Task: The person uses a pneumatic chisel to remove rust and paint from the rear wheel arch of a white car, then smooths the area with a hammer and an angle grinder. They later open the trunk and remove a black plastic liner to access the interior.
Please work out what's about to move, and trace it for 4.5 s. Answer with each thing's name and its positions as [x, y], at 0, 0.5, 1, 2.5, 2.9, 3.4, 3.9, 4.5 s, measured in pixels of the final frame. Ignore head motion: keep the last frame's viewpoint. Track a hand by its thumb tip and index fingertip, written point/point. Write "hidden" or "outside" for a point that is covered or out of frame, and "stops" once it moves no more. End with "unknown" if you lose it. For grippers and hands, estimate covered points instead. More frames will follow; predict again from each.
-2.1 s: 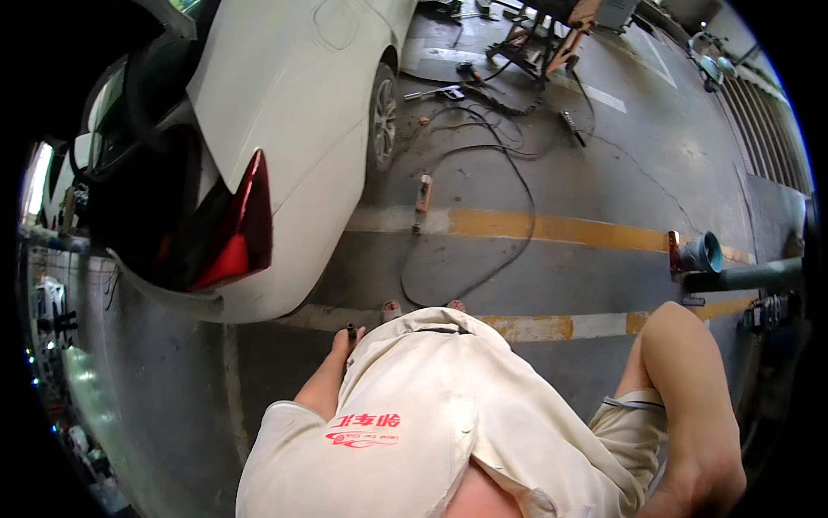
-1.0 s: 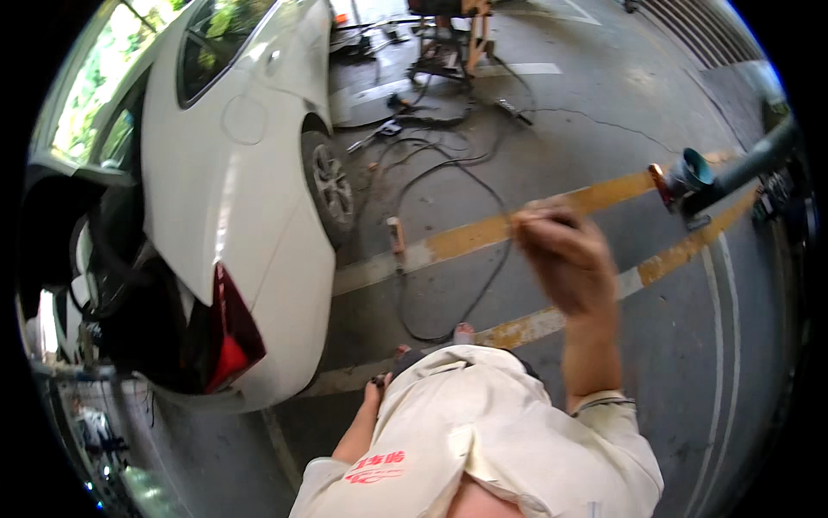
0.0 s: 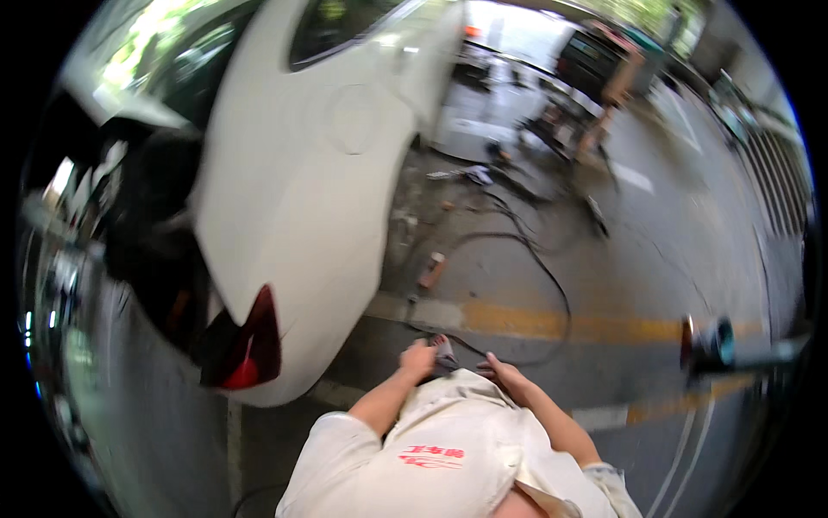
small dark hammer: [433, 347] [482, 337] hidden [473, 350] stops
left hand: [432, 356]/[431, 352] [433, 371]/[431, 364] [492, 499]/[494, 501] [299, 481]/[304, 483] [281, 479]/[284, 481] [216, 444]/[218, 446] [222, 426]/[225, 426] [202, 411]/[206, 412]
right hand: [491, 351]/[477, 365] [498, 340]/[501, 342] [551, 353]/[554, 352] [301, 445]/[305, 439] [318, 425]/[323, 423] [253, 407]/[254, 400] [243, 351]/[248, 344] [274, 340]/[278, 328]

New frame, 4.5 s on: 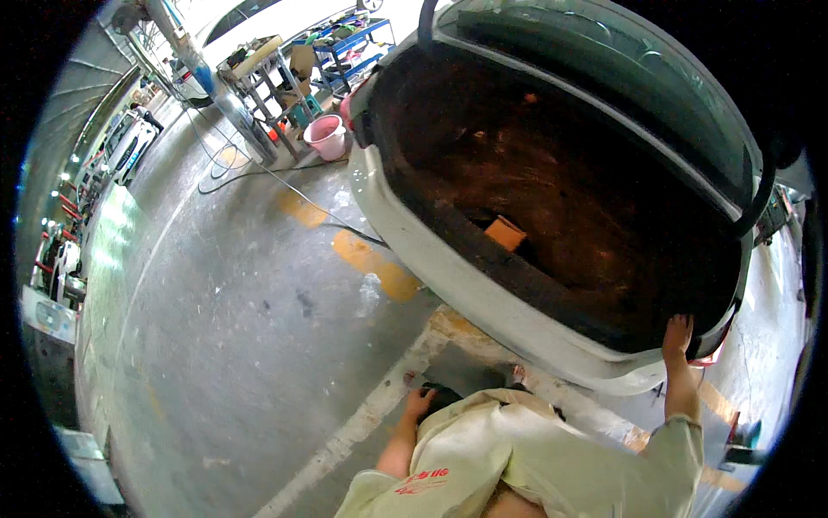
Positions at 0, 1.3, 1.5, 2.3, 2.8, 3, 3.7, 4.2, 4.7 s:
left hand: [430, 390]/[427, 391] [314, 315]/[316, 319] [302, 284]/[304, 288] [309, 248]/[308, 250] [339, 286]/[340, 284] [364, 303]/[366, 298] [584, 373]/[578, 366] [687, 312]/[681, 292] [675, 311]/[661, 293]
right hand: [665, 331]/[667, 323] [409, 146]/[402, 107] [411, 155]/[403, 129] [331, 413]/[331, 418] [323, 426]/[321, 425] [344, 448]/[342, 445] [431, 500]/[429, 498] [588, 459]/[588, 461] [656, 450]/[647, 451]

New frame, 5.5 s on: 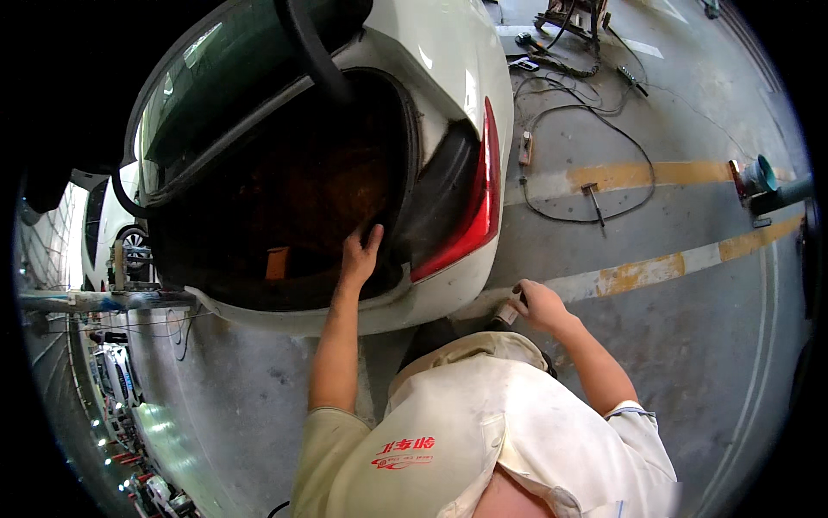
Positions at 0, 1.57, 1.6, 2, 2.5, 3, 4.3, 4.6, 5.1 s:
black trunk side liner: [424, 207] [419, 209] [418, 206] [404, 201] [424, 195] [435, 189] [422, 188] [404, 204] [399, 207]
left hand: [380, 225]/[375, 217] [395, 192]/[404, 191] [395, 190]/[404, 190] [393, 204]/[375, 190] [411, 195]/[404, 188] [435, 205]/[428, 192] [433, 189]/[433, 170] [412, 185]/[418, 170] [399, 185]/[404, 168]
right hand: [512, 304]/[522, 295] [422, 183]/[412, 150] [421, 184]/[410, 151] [411, 183]/[396, 127] [436, 164]/[406, 107] [446, 156]/[415, 100] [437, 154]/[429, 146] [420, 160]/[419, 153] [410, 164]/[411, 156]

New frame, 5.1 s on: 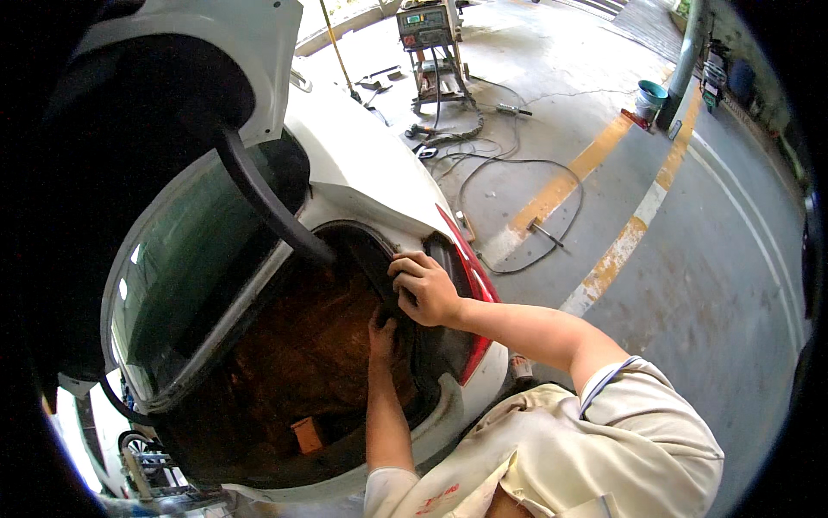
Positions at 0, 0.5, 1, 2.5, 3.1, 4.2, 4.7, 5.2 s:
black trunk side liner: [417, 332] [427, 339] [428, 339] [426, 386] [426, 386] hidden hidden hidden
left hand: [395, 315]/[390, 299] [397, 316]/[391, 305] [390, 312]/[387, 306] [462, 478]/[461, 478] outside/[431, 516] outside [236, 477]/[239, 480] [175, 370]/[179, 372]
right hand: [406, 292]/[404, 285] [407, 292]/[405, 283] [403, 294]/[401, 284] [425, 257]/[416, 249] [352, 416]/[338, 412] [238, 462]/[243, 457] [199, 397]/[203, 396] [211, 353]/[215, 355]

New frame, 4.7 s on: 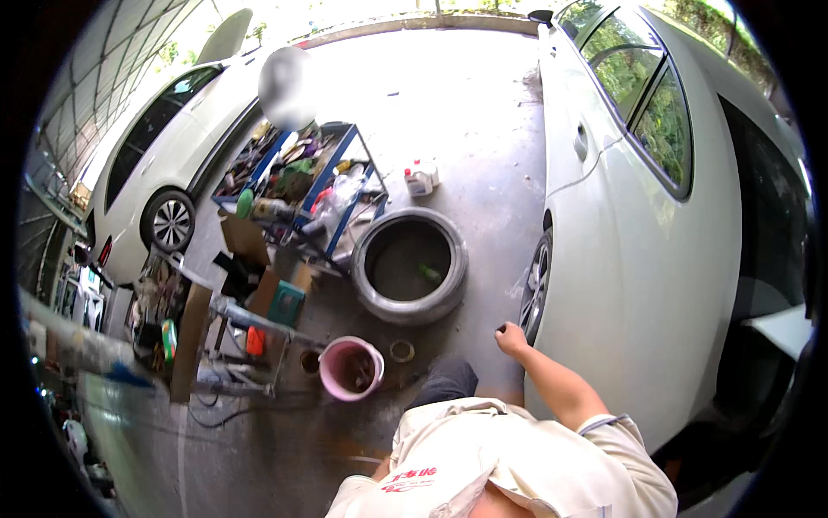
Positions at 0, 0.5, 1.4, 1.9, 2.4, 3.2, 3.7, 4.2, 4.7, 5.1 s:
flat metal pry tool: hidden hidden hidden hidden hidden [245, 140] [353, 77] [401, 77] [467, 129] [390, 239]
left hand: [404, 447]/[403, 450] [410, 221]/[410, 227] [411, 201]/[413, 205] [362, 93]/[362, 96] [265, 147]/[265, 150] [245, 138]/[246, 140] [345, 83]/[346, 84] [410, 73]/[406, 76] [491, 106]/[492, 109] [533, 198]/[531, 199]
right hand: [496, 332]/[498, 332] [533, 278]/[533, 284] [510, 95]/[510, 98] [427, 104]/[429, 105] [333, 97]/[333, 99] [312, 100]/[313, 100] [311, 130]/[312, 133] [388, 80]/[388, 84] [465, 124]/[464, 133] [405, 231]/[404, 233]

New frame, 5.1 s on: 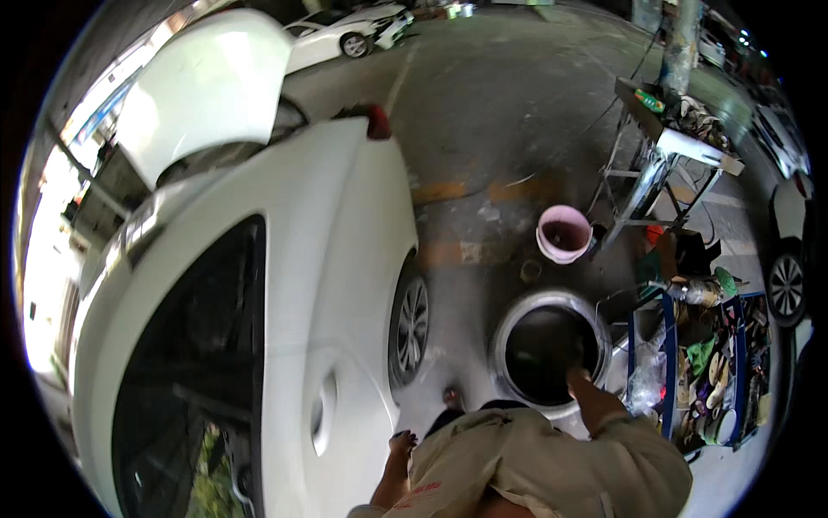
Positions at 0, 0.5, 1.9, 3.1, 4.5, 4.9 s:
black trunk side liner: hidden hidden [227, 155] [224, 164] [215, 176] [216, 176]
flat metal pry tool: [576, 356] hidden [366, 88] [206, 157] [199, 175] hidden
left hand: [409, 428]/[412, 429] [444, 213]/[447, 219] [367, 162]/[371, 169] [230, 169]/[227, 176] [220, 179]/[220, 183] [220, 182]/[219, 186]
right hand: [562, 369]/[563, 372] [552, 324]/[556, 324] [366, 100]/[369, 100] [191, 151]/[198, 152] [196, 171]/[200, 176] [196, 170]/[200, 177]

